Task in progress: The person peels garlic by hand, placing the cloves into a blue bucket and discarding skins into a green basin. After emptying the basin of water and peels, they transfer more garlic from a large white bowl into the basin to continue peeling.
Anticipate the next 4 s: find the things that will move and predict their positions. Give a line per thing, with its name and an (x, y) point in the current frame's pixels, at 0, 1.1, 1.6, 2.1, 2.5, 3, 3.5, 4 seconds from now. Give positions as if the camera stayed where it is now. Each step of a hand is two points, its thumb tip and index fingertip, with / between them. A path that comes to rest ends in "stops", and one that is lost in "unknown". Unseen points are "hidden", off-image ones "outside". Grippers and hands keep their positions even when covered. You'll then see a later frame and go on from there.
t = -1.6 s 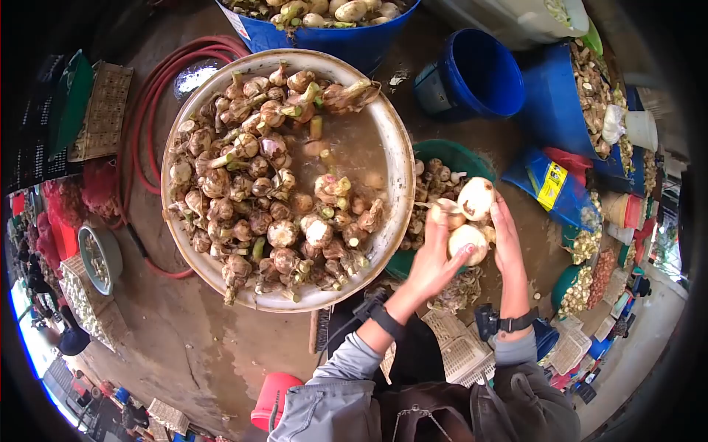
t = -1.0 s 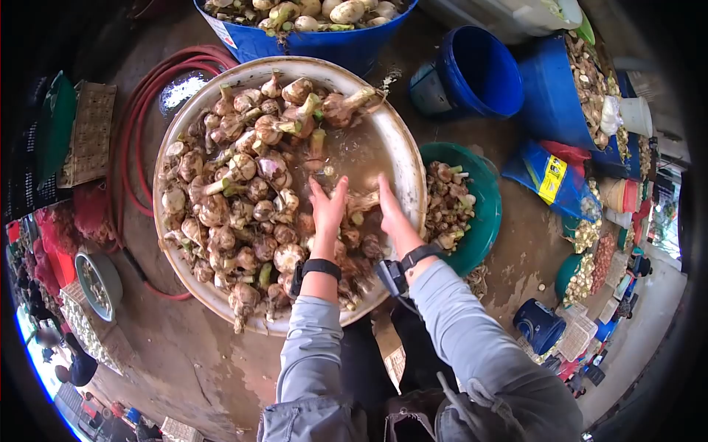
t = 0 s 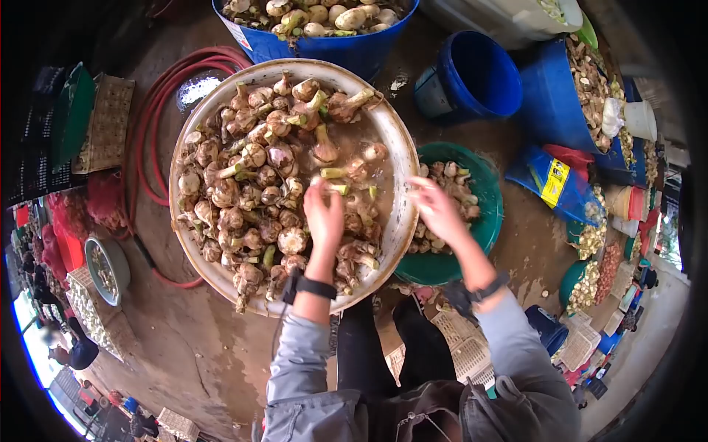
handful of garlic bulbs: (360, 199) (428, 212) hidden hidden hidden hidden hidden hidden
handful of garlic bulbs: hidden hidden (356, 206) (349, 204) (396, 214) hidden hidden hidden
handful of garlic bulbs: hidden hidden hidden hidden (345, 163) (345, 163) (335, 164) (378, 194)
left hand: (334, 193)/(322, 182) (425, 213)/(408, 195) (340, 220)/(313, 212) (332, 181)/(329, 176) (411, 219)/(401, 202) (325, 175)/(304, 163) (320, 150)/(312, 159) (371, 213)/(365, 196)
right hand: (411, 199)/(408, 184) (447, 189)/(436, 174) (369, 184)/(381, 171) (356, 176)/(349, 181) (415, 193)/(396, 191) (362, 160)/(369, 138) (331, 156)/(348, 149) (406, 223)/(407, 186)

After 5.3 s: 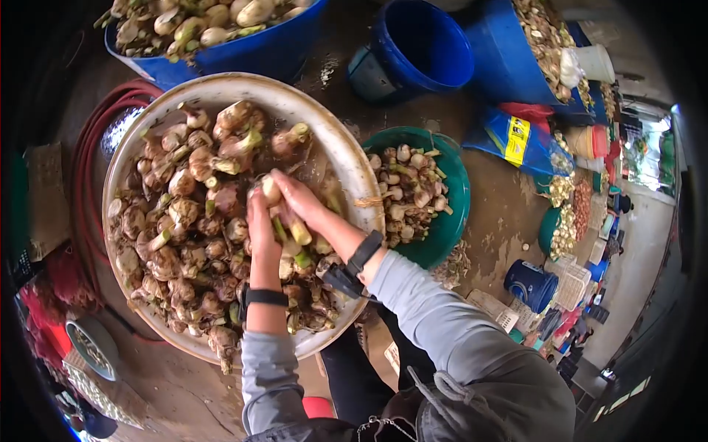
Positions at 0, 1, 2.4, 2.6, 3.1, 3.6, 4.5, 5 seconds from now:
handful of garlic bulbs: hidden hidden (284, 195) (278, 185) (284, 215) (454, 238) hidden hidden
handful of garlic bulbs: hidden hidden hidden hidden hidden (314, 218) (306, 236) (445, 233)
left hand: (256, 190)/(263, 188) (267, 216)/(256, 216) (253, 211)/(239, 212) (246, 195)/(241, 204) (257, 205)/(262, 200) (449, 269)/(428, 240) (269, 220)/(268, 208) (390, 250)/(377, 231)
right hand: (276, 172)/(268, 180) (318, 174)/(332, 176) (304, 177)/(296, 159) (262, 155)/(277, 130) (288, 183)/(281, 183) (477, 219)/(480, 204) (333, 200)/(311, 202) (473, 219)/(471, 205)

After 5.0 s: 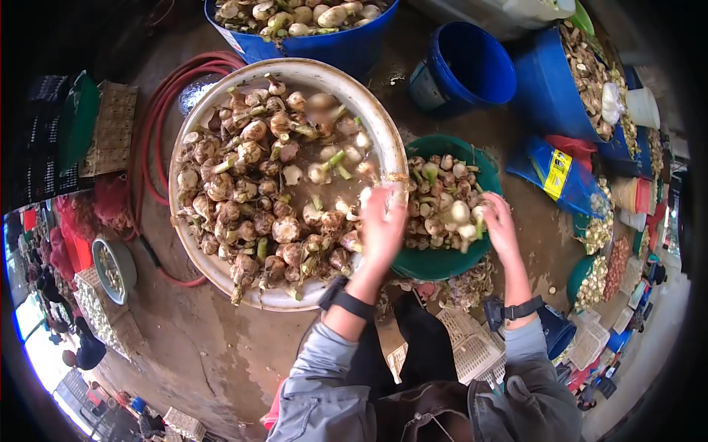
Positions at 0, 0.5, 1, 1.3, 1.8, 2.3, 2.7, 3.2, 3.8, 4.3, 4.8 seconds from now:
handful of garlic bulbs: (343, 160) (343, 160) (337, 180) (423, 211) hidden hidden hidden hidden hidden hidden hidden
handful of garlic bulbs: hidden hidden hidden hidden (320, 154) (323, 158) (320, 149) (457, 224) hidden hidden hidden
handful of garlic bulbs: hidden hidden hidden hidden hidden hidden hidden (340, 166) (339, 163) (353, 193) hidden
left hand: (401, 204)/(395, 189) (302, 162)/(302, 166) (321, 169)/(321, 171) (425, 222)/(415, 207) (303, 165)/(305, 172) (299, 146)/(318, 146) (328, 156)/(317, 160) (440, 225)/(430, 205) (300, 146)/(316, 152) (341, 196)/(345, 189) (328, 185)/(325, 175)
right hand: (484, 208)/(485, 197) (307, 119)/(320, 112) (337, 151)/(333, 155) (447, 189)/(434, 180) (323, 142)/(323, 126) (321, 140)/(328, 141) (347, 140)/(345, 143) (474, 198)/(479, 187) (318, 132)/(337, 133) (357, 162)/(351, 158) (353, 166)/(349, 149)

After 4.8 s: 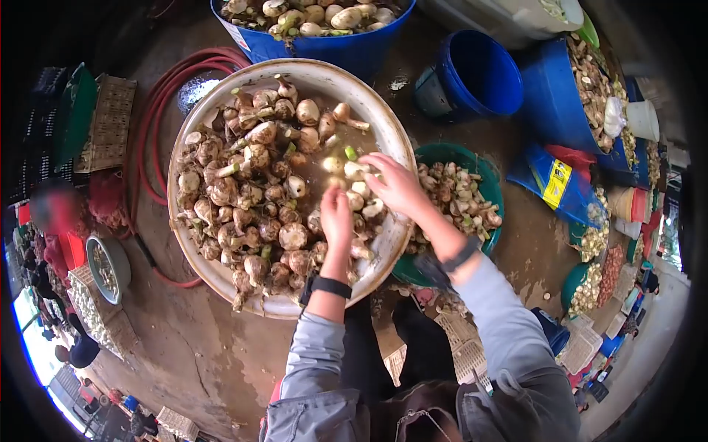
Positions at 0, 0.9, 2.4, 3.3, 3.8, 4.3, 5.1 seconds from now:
handful of garlic bulbs: (354, 182) (389, 205) hidden hidden hidden hidden hidden
handful of garlic bulbs: hidden hidden hidden (347, 175) (459, 228) hidden hidden
handful of garlic bulbs: hidden hidden hidden hidden hidden (354, 183) (352, 200)
left hand: (338, 193)/(334, 183) (400, 212)/(380, 189) (452, 229)/(438, 220) (331, 155)/(334, 163) (447, 240)/(435, 225) (318, 197)/(310, 193) (326, 197)/(340, 191)
right hand: (368, 177)/(364, 159) (420, 202)/(404, 197) (479, 204)/(456, 201) (351, 151)/(344, 160) (475, 215)/(456, 207) (366, 174)/(374, 161) (368, 185)/(358, 184)

